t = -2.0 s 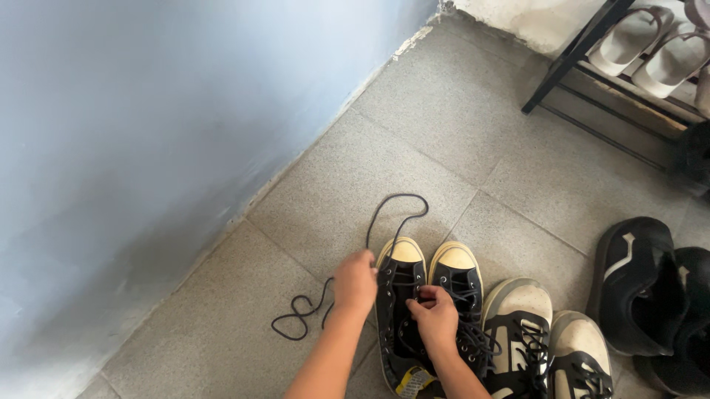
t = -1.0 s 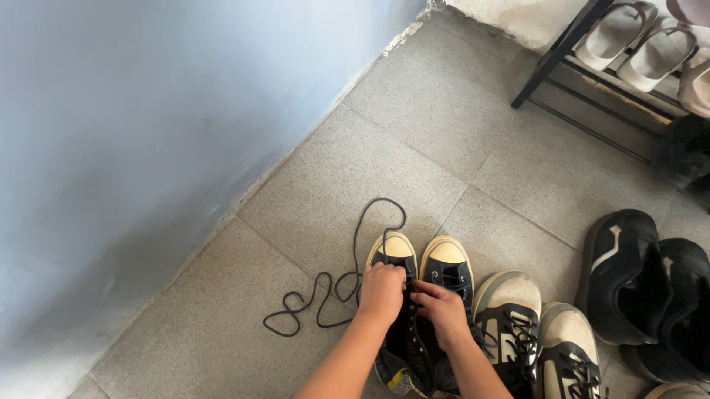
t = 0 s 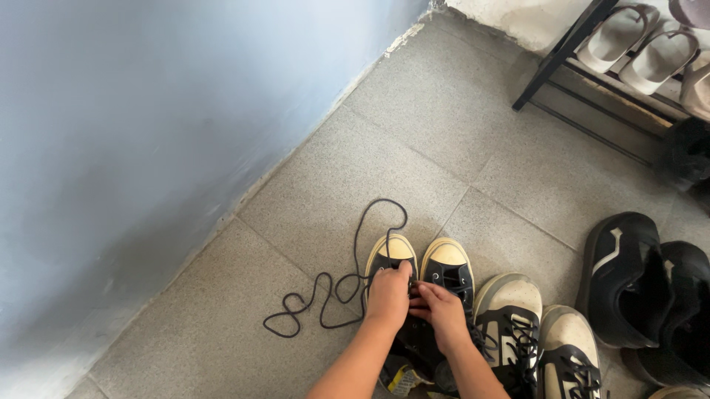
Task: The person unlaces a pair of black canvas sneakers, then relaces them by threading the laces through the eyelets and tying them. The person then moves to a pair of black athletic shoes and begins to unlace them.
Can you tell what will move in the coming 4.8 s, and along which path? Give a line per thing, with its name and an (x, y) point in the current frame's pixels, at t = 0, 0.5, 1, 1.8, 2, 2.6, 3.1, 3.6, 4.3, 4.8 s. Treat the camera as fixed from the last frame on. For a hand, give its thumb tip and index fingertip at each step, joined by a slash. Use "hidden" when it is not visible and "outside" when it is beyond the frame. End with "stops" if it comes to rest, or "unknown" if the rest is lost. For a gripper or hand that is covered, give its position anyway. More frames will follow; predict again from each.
black shoelace: (355, 275) (354, 280) (349, 293) (464, 276) (404, 294) (383, 283) (384, 286) (378, 277) (354, 304) (334, 330)
black canvas sneaker with yellow label: (398, 314) (399, 318) (387, 320) (397, 328) (398, 323) (395, 316) (396, 317) (395, 319) (395, 325) (392, 327)
left hand: (404, 285)/(405, 277) (414, 267)/(416, 263) (472, 286)/(483, 274) (388, 273)/(389, 267) (398, 311)/(386, 300) (379, 308)/(377, 285) (377, 302)/(379, 287) (361, 239)/(366, 238) (342, 232)/(342, 229) (359, 356)/(353, 349)
right hand: (422, 288)/(413, 284) (524, 221)/(524, 226) (457, 279)/(449, 273) (585, 219)/(582, 212) (511, 256)/(510, 232) (396, 293)/(395, 290) (390, 292)/(390, 286) (380, 291)/(382, 286) (364, 312)/(357, 305) (361, 300)/(353, 293)

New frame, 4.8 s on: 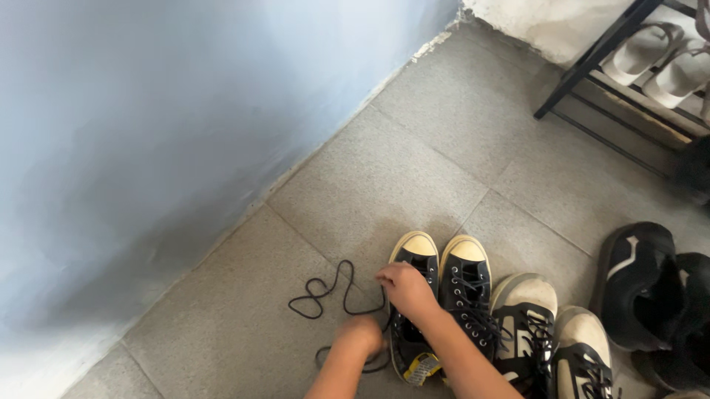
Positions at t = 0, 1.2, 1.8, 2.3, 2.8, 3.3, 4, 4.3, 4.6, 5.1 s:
black shoelace: (355, 310) (368, 300) (371, 305) (372, 302) (376, 297) (395, 302) (497, 269) (516, 273) (442, 284) (416, 281)
left hand: (376, 339)/(371, 332) (421, 277)/(423, 272) (418, 290)/(421, 290) (424, 289)/(425, 289) (431, 285)/(430, 288) (453, 295)/(451, 281) (406, 261)/(405, 259) (412, 308)/(399, 299) (401, 304)/(400, 291) (400, 304)/(403, 292)
right hand: (384, 282)/(377, 275) (424, 286)/(443, 282) (444, 304)/(442, 294) (449, 305)/(441, 292) (449, 294)/(442, 288) (509, 254)/(511, 251) (535, 254)/(531, 250) (648, 240)/(642, 231) (481, 268)/(486, 259) (418, 299)/(417, 297)

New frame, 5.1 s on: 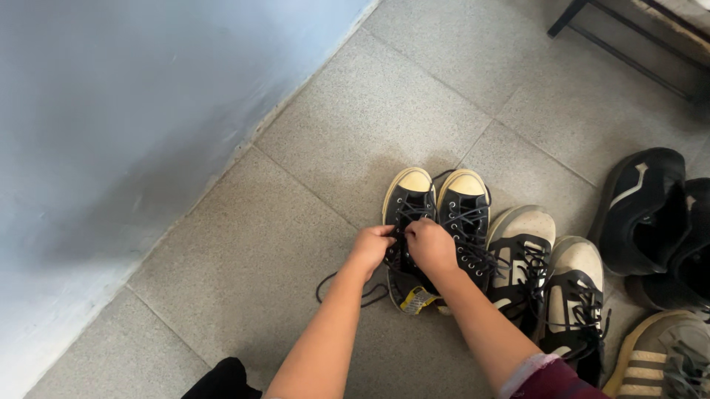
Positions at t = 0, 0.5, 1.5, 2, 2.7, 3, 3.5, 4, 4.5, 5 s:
black shoelace: (408, 216) (401, 224) (405, 227) (406, 218) (398, 204) (393, 167) (366, 258) (369, 277) (411, 188) (427, 194)
left hand: (394, 240)/(397, 228) (390, 239)/(392, 228) (385, 251)/(375, 246) (383, 235)/(379, 237) (385, 175)/(394, 183) (377, 128)/(398, 137) (415, 208)/(407, 233) (395, 239)/(384, 255) (404, 210)/(411, 206) (435, 211)/(420, 160)
right hand: (410, 234)/(409, 232) (404, 236)/(405, 233) (456, 183)/(457, 185) (475, 198)/(475, 203) (430, 216)/(428, 186) (413, 202)/(401, 190) (373, 230)/(370, 224) (382, 231)/(384, 227) (433, 143)/(438, 145) (447, 151)/(436, 158)

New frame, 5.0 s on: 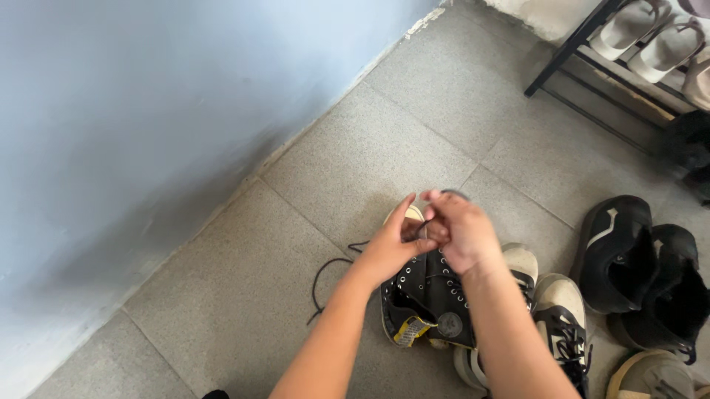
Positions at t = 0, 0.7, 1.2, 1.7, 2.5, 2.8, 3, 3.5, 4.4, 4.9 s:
black shoelace: (422, 231) (336, 277) (341, 284) (346, 281) (345, 280) (346, 279) (350, 273) (436, 255) (401, 255) (391, 269)
left hand: (429, 246)/(415, 201) (407, 234)/(413, 230) (404, 263)/(410, 255) (412, 268)/(413, 270) (413, 261)/(413, 261) (413, 261)/(420, 254) (429, 267)/(432, 259) (462, 214)/(469, 203) (383, 286)/(386, 268) (383, 276)/(386, 271)
right hand: (438, 194)/(430, 199) (419, 233)/(410, 240) (402, 289)/(412, 283) (430, 291)/(425, 269) (438, 275)/(426, 271) (428, 263)/(427, 262) (489, 227)/(485, 230) (451, 244)/(444, 244) (401, 272)/(398, 271) (395, 276)/(396, 266)

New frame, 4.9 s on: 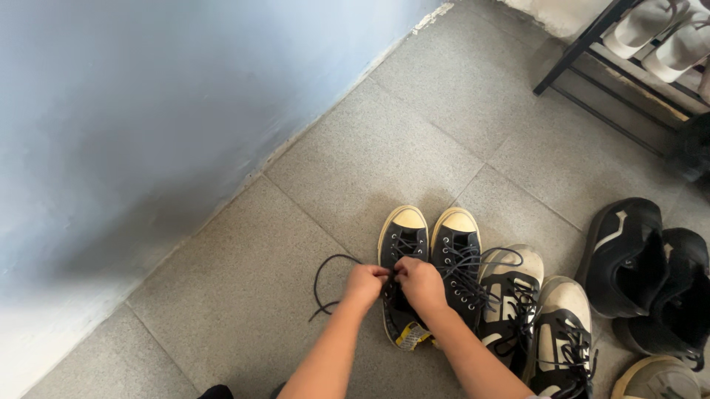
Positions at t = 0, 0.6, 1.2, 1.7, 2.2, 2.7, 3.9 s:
black shoelace: (395, 270) (406, 237) (400, 252) (345, 273) (331, 307) (344, 296) (347, 298)
left hand: (387, 278)/(389, 273) (411, 239)/(399, 211) (407, 245)/(407, 240) (348, 260)/(349, 256) (352, 358)/(350, 342) (344, 252)/(343, 259) (413, 282)/(414, 282)
right hand: (399, 278)/(399, 268) (425, 226)/(420, 219) (396, 260)/(389, 232) (339, 324)/(333, 325) (337, 303)/(329, 291) (346, 277)/(348, 272) (437, 302)/(426, 287)

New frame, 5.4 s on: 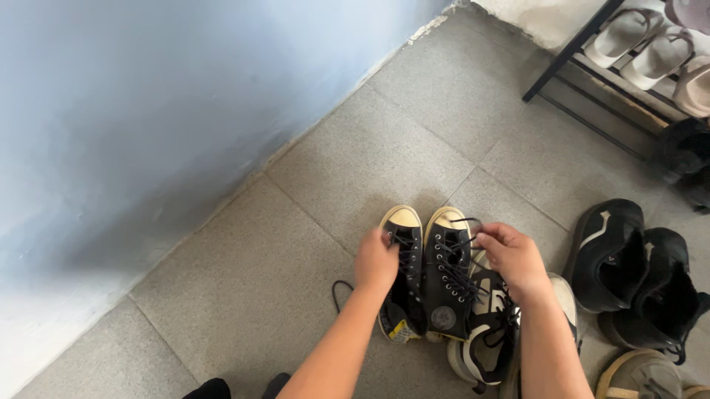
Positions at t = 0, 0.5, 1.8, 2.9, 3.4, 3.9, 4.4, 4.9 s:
black shoelace: (444, 242) (395, 271) (375, 250) (375, 280) (363, 288) (398, 247) (401, 258) (405, 248)
left hand: (399, 247)/(388, 237) (384, 290)/(392, 283) (356, 210)/(358, 205) (342, 310)/(343, 311) (347, 227)/(341, 227) (407, 271)/(407, 268) (413, 287)/(413, 287) (422, 287)/(426, 272)
right hand: (479, 240)/(475, 230) (403, 277)/(401, 271) (387, 273)/(389, 265) (390, 233)/(388, 231) (402, 272)/(405, 266) (426, 289)/(425, 282) (435, 290)/(426, 285) (447, 259)/(443, 258)

